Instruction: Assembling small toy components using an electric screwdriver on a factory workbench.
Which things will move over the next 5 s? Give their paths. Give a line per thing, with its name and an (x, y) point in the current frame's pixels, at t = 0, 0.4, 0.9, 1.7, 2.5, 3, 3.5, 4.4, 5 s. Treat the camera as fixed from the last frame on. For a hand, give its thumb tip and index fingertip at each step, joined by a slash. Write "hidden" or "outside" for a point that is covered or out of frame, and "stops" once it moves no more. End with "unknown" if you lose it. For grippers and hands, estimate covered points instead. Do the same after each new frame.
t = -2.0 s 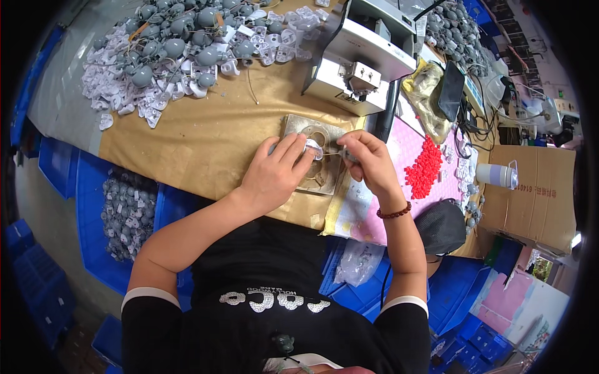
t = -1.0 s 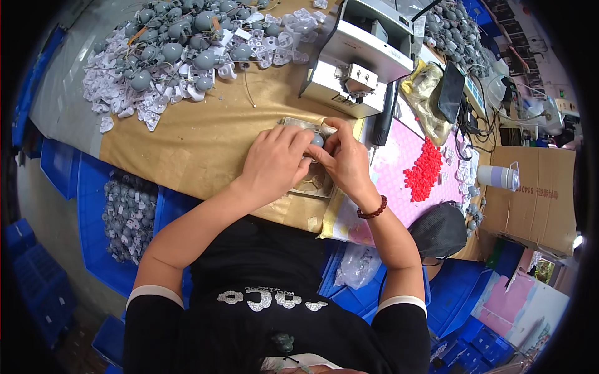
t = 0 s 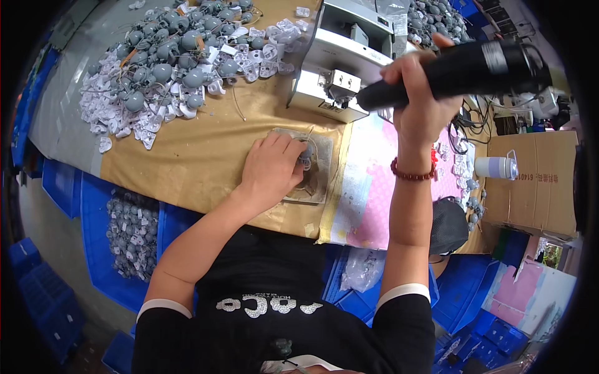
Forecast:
black electric screwdriver: (449, 73) (388, 55) (397, 102) (395, 123) (374, 115) stops
gray round toy body with cord: (307, 151) (305, 151) (303, 152) (302, 153) (309, 158) (289, 157) hidden hidden hidden
small white plastic plate: hidden hidden hidden hidden hidden hidden hidden (260, 161) (297, 160)
left hand: (298, 167)/(301, 148) (298, 165)/(300, 146) (298, 165)/(299, 147) (294, 166)/(299, 150) (296, 170)/(301, 151) (270, 172)/(279, 153) (212, 139)/(222, 115) (254, 178)/(256, 155) (258, 128)/(267, 101)
right hand: (400, 56)/(426, 31) (346, 55)/(362, 29) (322, 123)/(347, 75) (315, 145)/(337, 99) (323, 143)/(323, 136) (329, 135)/(324, 132) (376, 156)/(372, 151) (397, 172)/(396, 169) (305, 171)/(304, 164)

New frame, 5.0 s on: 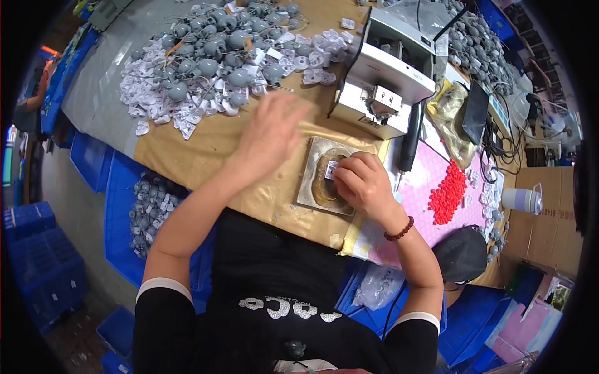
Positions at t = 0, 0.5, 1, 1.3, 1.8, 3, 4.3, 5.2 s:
gray round toy body with cord: hidden hidden (272, 111) (278, 123) (302, 218) (308, 207) (307, 150) (371, 181)
left hand: (298, 134)/(309, 109) (235, 57)/(235, 47) (290, 66)/(283, 71) (293, 72)/(297, 80) (341, 181)/(349, 180) (310, 206)/(320, 191) (316, 154)/(320, 147) (315, 191)/(332, 170)
right hand: (339, 183)/(339, 175) (345, 175)/(349, 160) (357, 167)/(357, 161) (355, 169)/(354, 163) (349, 190)/(356, 159) (349, 187)/(337, 172) (347, 188)/(337, 171) (373, 191)/(371, 169)

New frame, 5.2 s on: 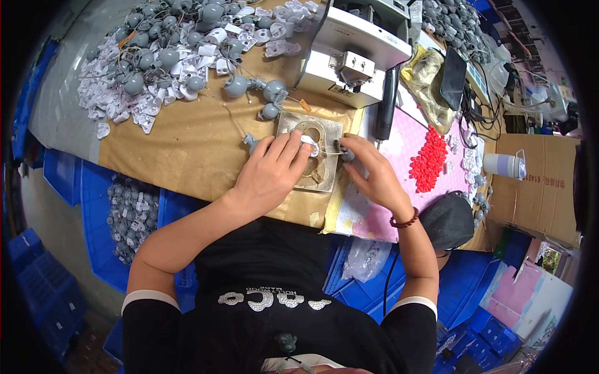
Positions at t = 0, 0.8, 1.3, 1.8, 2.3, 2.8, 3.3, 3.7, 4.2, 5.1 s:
black electric screwdriver: (387, 106) (387, 106) (387, 106) (384, 103) (482, 66) (424, 58) (423, 102) (416, 121) (419, 100) (390, 103)
gray round toy body with cord: (347, 153) (327, 144) (314, 134) (314, 134) (316, 137) (315, 137) hidden hidden hidden (310, 144)
left hand: (288, 170)/(304, 146) (289, 167)/(304, 148) (298, 157)/(308, 137) (304, 151)/(310, 133) (304, 152)/(311, 133) (303, 152)/(309, 135) (304, 150)/(307, 137) (305, 150)/(307, 138) (303, 151)/(308, 134) (302, 158)/(305, 140)
right hand: (351, 164)/(346, 141) (331, 148)/(328, 138) (306, 145)/(324, 123) (380, 93)/(397, 82) (408, 45)/(460, 20) (342, 77)/(363, 68) (320, 120)/(329, 116) (316, 132)/(367, 78) (332, 121)/(373, 71) (323, 120)/(322, 116)

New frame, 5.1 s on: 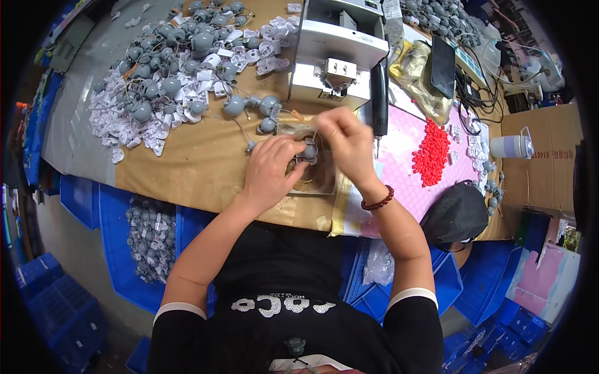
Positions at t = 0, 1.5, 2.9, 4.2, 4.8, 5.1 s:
gray round toy body with cord: (270, 106) (270, 106) (270, 106) (287, 189) (325, 166) (342, 157)
small white plastic plate: hidden (225, 137) (301, 153) (303, 152) stops
left hand: (302, 164)/(302, 147) (222, 145)/(223, 127) (289, 146)/(291, 127) (296, 189)/(296, 178) (298, 166)/(304, 154) (298, 166)/(305, 158)
right hand: (315, 126)/(314, 123) (417, 153)/(416, 149) (305, 162)/(312, 157) (316, 168)/(307, 155) (330, 172)/(318, 156) (354, 165)/(346, 149)

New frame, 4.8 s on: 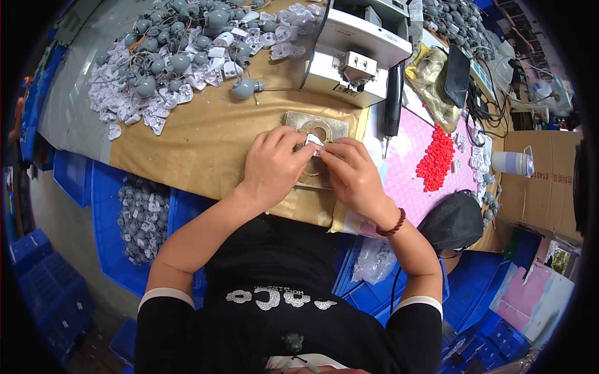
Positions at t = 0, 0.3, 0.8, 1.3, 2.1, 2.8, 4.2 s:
black electric screwdriver: (394, 101) (394, 101) (394, 101) (394, 101) (393, 101) (405, 19) (414, 120)
gray round toy body with cord: (333, 161) (350, 153) (363, 130) (322, 135) (321, 133) (321, 134) hidden
left hand: (305, 158)/(313, 146) (305, 159)/(313, 150) (306, 159)/(315, 151) (307, 157)/(306, 154) (311, 150)/(316, 133) stops
right hand: (337, 168)/(327, 150) (361, 163)/(356, 146) (359, 138)/(361, 117) (316, 145)/(330, 138) (387, 86)/(401, 80) (369, 11)/(391, 3) (318, 134)/(354, 78)

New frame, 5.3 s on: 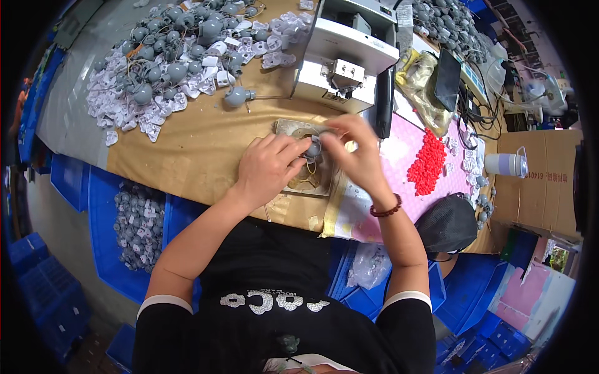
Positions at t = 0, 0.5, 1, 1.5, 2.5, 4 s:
gray round toy body with cord: (313, 147) (268, 169) hidden hidden hidden hidden
gray round toy body with cord: (236, 96) (236, 96) (236, 96) (236, 96) hidden (278, 204)
left hand: (302, 163)/(306, 145) (246, 186)/(257, 169) (210, 103)/(221, 83) (207, 139)/(215, 130) (272, 130)/(275, 103) (275, 202)/(287, 202)
right hand: (331, 134)/(333, 123) (328, 128)/(324, 127) (349, 171)/(346, 169) (429, 141)/(429, 138) (426, 133)/(428, 129) (318, 161)/(316, 156)

